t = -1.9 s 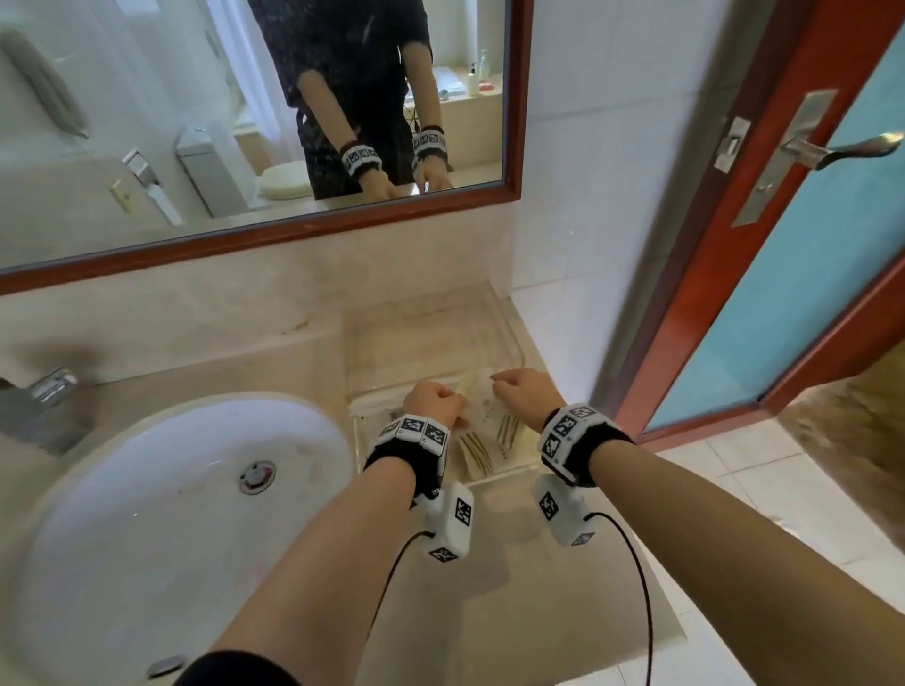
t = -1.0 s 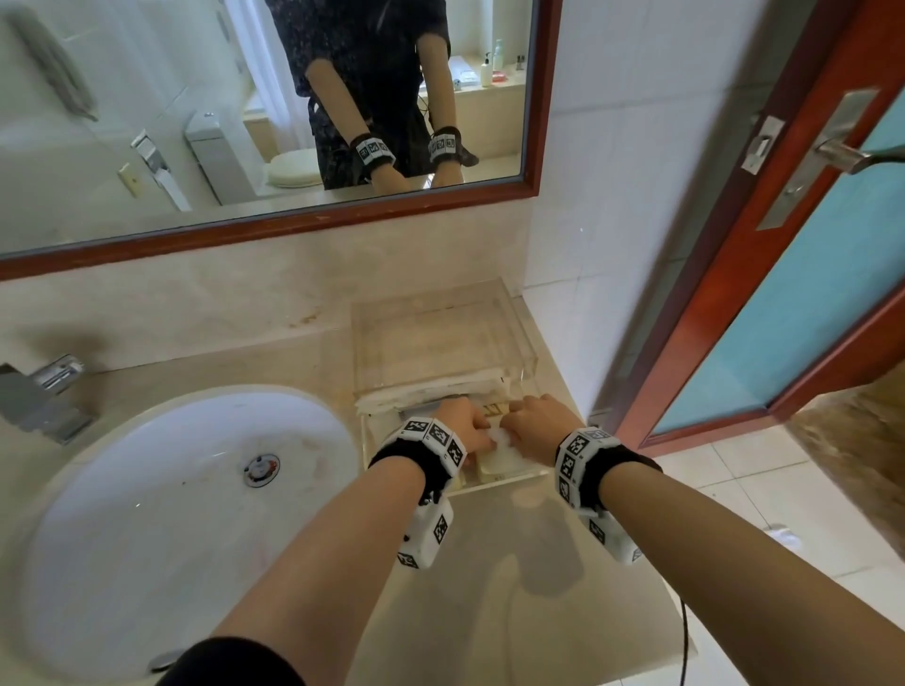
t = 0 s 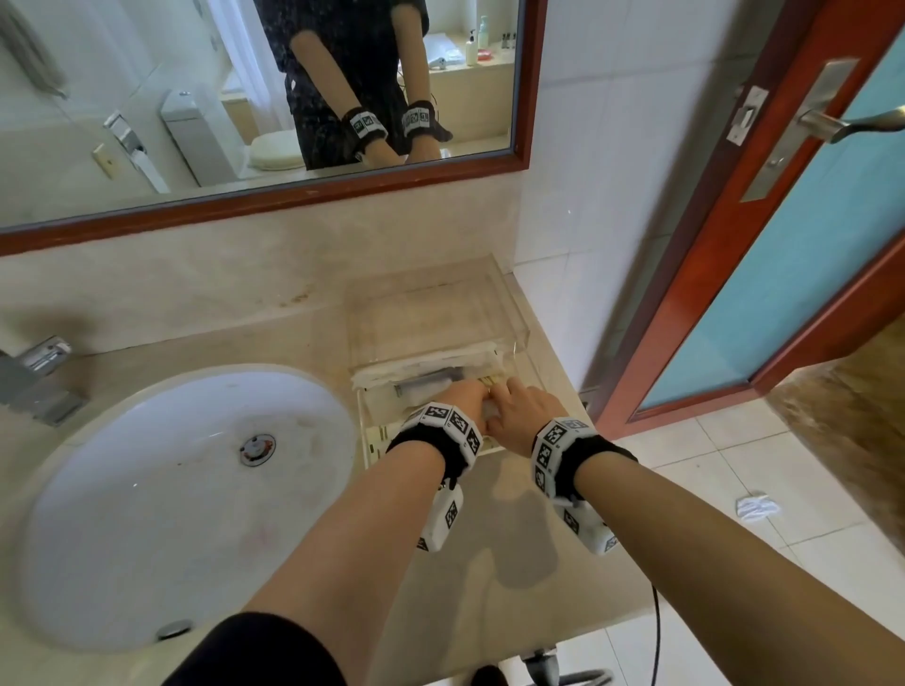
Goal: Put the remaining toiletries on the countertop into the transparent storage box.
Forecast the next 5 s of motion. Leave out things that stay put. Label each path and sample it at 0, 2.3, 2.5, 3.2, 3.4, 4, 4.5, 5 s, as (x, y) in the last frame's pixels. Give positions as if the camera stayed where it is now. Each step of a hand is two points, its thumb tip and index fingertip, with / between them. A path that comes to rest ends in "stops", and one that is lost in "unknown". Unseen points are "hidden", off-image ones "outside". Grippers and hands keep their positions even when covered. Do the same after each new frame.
long cream packet with gold stripes: hidden hidden outside outside (103, 423) (350, 373) (371, 380) (372, 371)
clear packet with pink nail file: hidden outside outside outside (146, 367) (417, 433) (406, 450) (396, 453)
right hand: (489, 408)/(493, 393) outside outside outside/(5, 407) (158, 334)/(152, 357) (402, 402)/(408, 413) (403, 416)/(395, 422) (397, 427)/(403, 426)

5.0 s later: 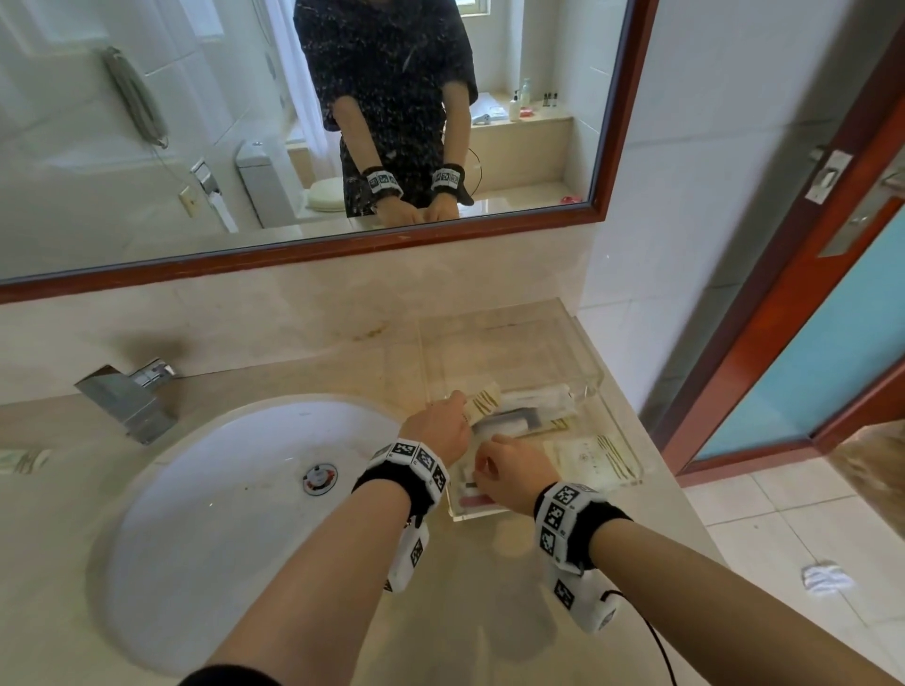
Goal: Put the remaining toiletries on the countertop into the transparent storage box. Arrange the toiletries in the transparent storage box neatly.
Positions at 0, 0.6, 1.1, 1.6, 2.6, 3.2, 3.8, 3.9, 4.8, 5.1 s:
long cream packet with gold stripes: (470, 407) (492, 411) (503, 416) (502, 424) (503, 439) stops
long cream packet with gold stripes: (13, 461) (13, 461) (13, 461) (13, 461) (13, 461) (13, 461) outside outside (103, 437) (270, 388)
left hand: (463, 415)/(462, 407) (488, 408)/(482, 413) (476, 406)/(475, 409) (471, 414)/(469, 421) (165, 457)/(166, 461) outside outside/(9, 471) outside/(3, 472) (71, 462)/(50, 469) (210, 424)/(211, 413)
right hand: (477, 464)/(481, 464) (498, 403)/(497, 395) (527, 403)/(536, 397) (538, 403)/(543, 411) (196, 457)/(192, 460) (0, 477)/(12, 467) (27, 456)/(45, 453) (23, 458)/(41, 462) (114, 424)/(118, 424) (307, 373)/(310, 378)

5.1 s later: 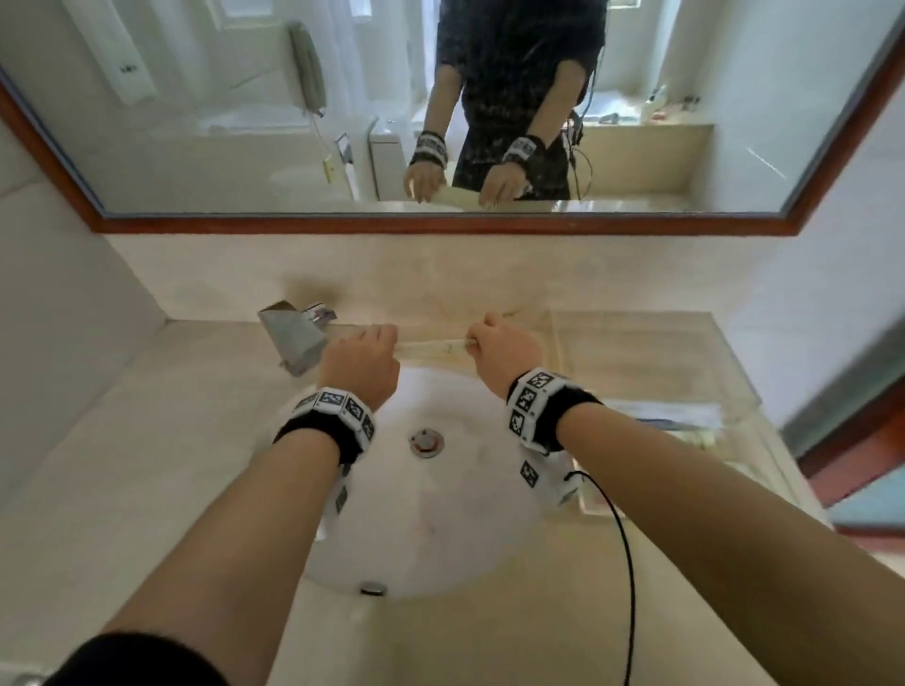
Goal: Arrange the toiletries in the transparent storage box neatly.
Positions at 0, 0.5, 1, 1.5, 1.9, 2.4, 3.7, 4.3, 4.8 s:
long cream packet with gold stripes: (679, 438) (679, 438) (679, 438) (679, 438) (679, 438) (679, 438) (659, 450) stops
long cream packet with gold stripes: (430, 347) (641, 402) (649, 423) (647, 425) (638, 423) (633, 421) (648, 421) stops
left hand: (381, 368)/(383, 358) (590, 385)/(598, 382) (613, 400)/(613, 398) (608, 407)/(607, 404) (598, 407)/(607, 399) (581, 400)/(593, 387) (656, 475)/(656, 450) (679, 493)/(664, 478) (673, 469)/(638, 454)
right hand: (472, 339)/(470, 344) (706, 407)/(701, 410) (709, 409)/(708, 412) (704, 415)/(709, 432) (701, 431)/(698, 446) (682, 426)/(689, 440) (684, 477)/(687, 463) (685, 479)/(696, 460) (681, 479)/(703, 465)

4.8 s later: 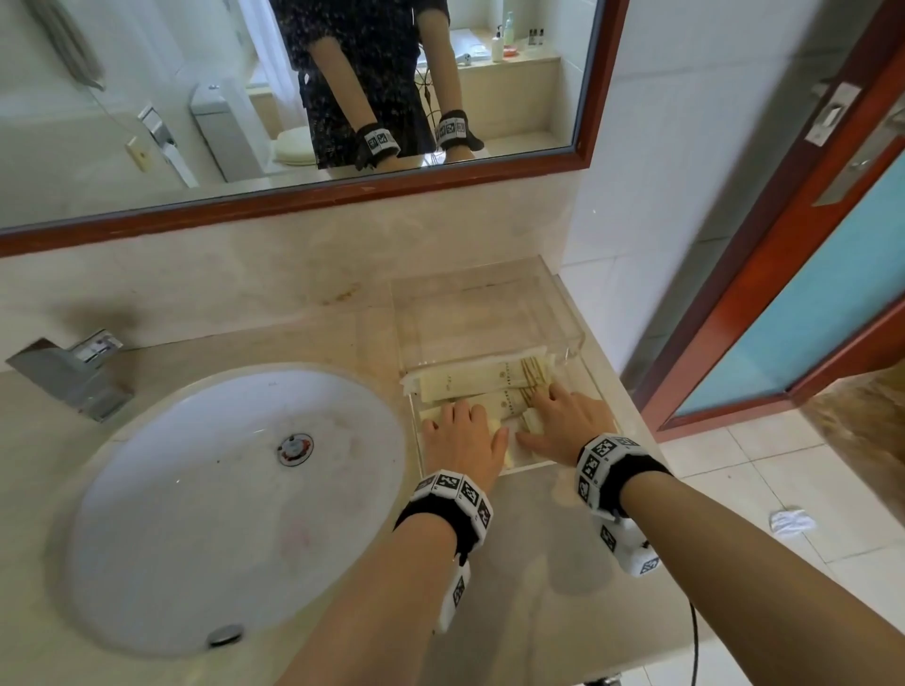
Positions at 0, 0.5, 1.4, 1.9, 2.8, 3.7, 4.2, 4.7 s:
long cream packet with gold stripes: (482, 378) (482, 378) (487, 388) (479, 397) (480, 399) (483, 397) (491, 399) (492, 398)
left hand: (503, 424)/(476, 415) (509, 436)/(478, 424) (503, 416)/(489, 416) (493, 412)/(480, 428) (456, 412)/(461, 411) (482, 430)/(470, 417) (515, 430)/(491, 415) (507, 434)/(494, 412)
right hand: (516, 429)/(537, 409) (507, 433)/(537, 418) (523, 403)/(520, 418) (499, 399)/(514, 415) (488, 420)/(472, 419) (483, 418)/(490, 433) (513, 437)/(521, 412) (517, 430)/(529, 424)

